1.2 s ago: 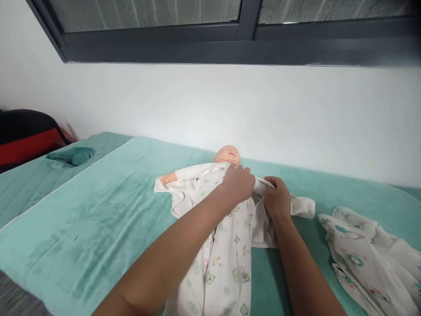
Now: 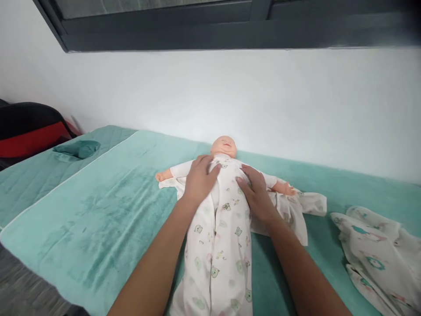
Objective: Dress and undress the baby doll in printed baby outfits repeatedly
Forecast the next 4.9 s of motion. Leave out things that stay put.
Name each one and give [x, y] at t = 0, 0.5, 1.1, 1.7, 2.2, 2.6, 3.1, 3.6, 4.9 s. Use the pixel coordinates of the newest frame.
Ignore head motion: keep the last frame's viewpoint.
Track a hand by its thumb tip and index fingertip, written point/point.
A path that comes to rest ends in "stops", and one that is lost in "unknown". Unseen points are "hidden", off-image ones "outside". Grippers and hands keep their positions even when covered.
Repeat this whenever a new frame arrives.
baby doll: [222, 189] [223, 178] [226, 196] stops
green animal-print baby pants: [219, 241] [222, 245] [222, 264] [221, 278] [222, 288] [219, 311] outside outside hidden
left hand: [221, 165]/[219, 160] [221, 173]/[214, 177] [214, 207]/[204, 205] [212, 229]/[203, 223] [206, 251]/[198, 246] outside/[202, 287] outside outside/[214, 315] unknown
right hand: [245, 177]/[246, 168] [237, 182]/[241, 171] [248, 203]/[258, 218] [241, 237]/[253, 242] [242, 259]/[263, 272] [237, 306]/[249, 305] outside outside unknown

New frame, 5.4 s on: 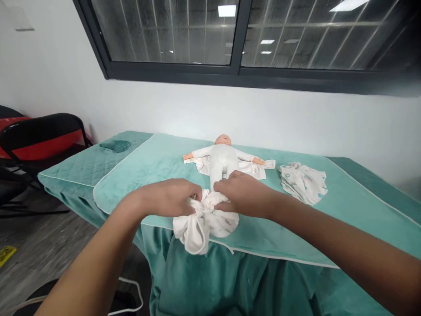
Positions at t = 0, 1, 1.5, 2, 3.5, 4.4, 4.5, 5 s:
baby doll: [224, 159] [225, 163] [209, 149] [175, 147] stops
green animal-print baby pants: [205, 219] [188, 178] [188, 178] [188, 178] [261, 190] [244, 198] [244, 198] [262, 214]
right hand: [218, 208]/[225, 202] [230, 143]/[233, 144] unknown

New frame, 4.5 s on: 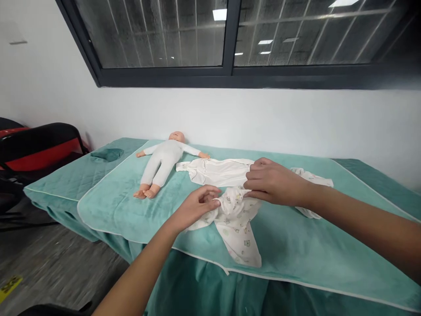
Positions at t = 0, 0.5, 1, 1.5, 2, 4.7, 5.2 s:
green animal-print baby pants: [235, 219] [255, 242] [244, 218] [217, 177] [216, 177] hidden hidden
white baby shirt with green print: [219, 171] [219, 171] [219, 171] [219, 171] [239, 177] hidden hidden
left hand: [220, 201]/[221, 193] [251, 246]/[234, 241] [245, 173]/[240, 152] [209, 184]/[209, 181] [209, 172]/[208, 168] unknown
right hand: [245, 194]/[256, 195] [275, 222]/[293, 221] [241, 182]/[234, 180] [239, 160]/[240, 158] [233, 166]/[234, 168] [257, 213]/[255, 210] [312, 207]/[315, 203]

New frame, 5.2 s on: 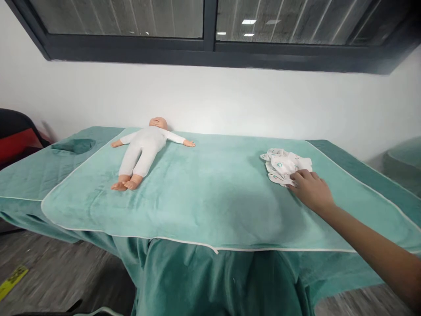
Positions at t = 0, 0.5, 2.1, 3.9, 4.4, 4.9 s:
white baby shirt with teal print: [286, 167] [268, 156] [231, 151] [229, 177] [220, 184] [222, 180]
teal-print baby pants: [289, 174] [269, 166] [313, 191] stops
right hand: [289, 184]/[291, 180] [287, 145]/[287, 150] [236, 93]/[211, 92] [279, 157]/[271, 151] [260, 169]/[258, 167] [258, 156]/[253, 154]

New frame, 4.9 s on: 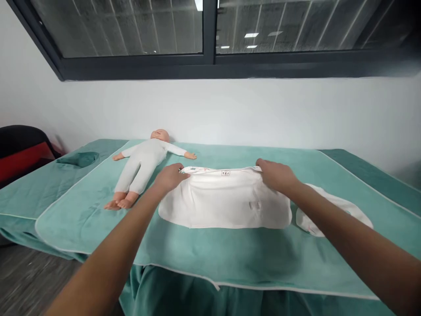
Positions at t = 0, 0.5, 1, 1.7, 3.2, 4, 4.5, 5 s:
white baby shirt with teal print: [225, 198] [223, 191] [222, 190] [218, 183] [219, 185] [228, 186] [225, 188] [229, 186]
left hand: [189, 173]/[184, 173] [212, 180]/[213, 176] [212, 177]/[210, 171] [201, 173]/[201, 163] [214, 199]/[212, 207] [214, 199]/[212, 208] [214, 199]/[213, 208] [174, 183]/[167, 177]
right hand: [265, 172]/[259, 169] [225, 172]/[225, 169] [229, 176]/[234, 173] [234, 172]/[229, 161] [255, 178]/[254, 180] [275, 161]/[277, 162] [226, 175]/[223, 174] [199, 180]/[196, 171]

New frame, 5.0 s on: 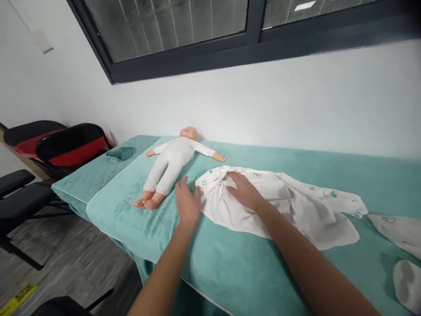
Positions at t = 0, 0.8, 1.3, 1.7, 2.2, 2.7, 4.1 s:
baby doll: [175, 155] [175, 155] [175, 155] [175, 155] [175, 155] [175, 155] [224, 161]
white baby shirt with teal print: [270, 202] [268, 200] [253, 204] [243, 202] [252, 206] [250, 212] [268, 221]
left hand: [200, 188]/[193, 180] [208, 191]/[206, 186] [211, 190]/[211, 188] [194, 197]/[198, 188] [230, 218]/[222, 223] [223, 219]/[219, 228] [222, 231]/[207, 220]
right hand: [229, 187]/[226, 176] [233, 182]/[230, 168] [230, 169]/[234, 168] [225, 177]/[225, 168] [296, 250]/[294, 240] [306, 258]/[308, 259] [232, 126]/[231, 135]

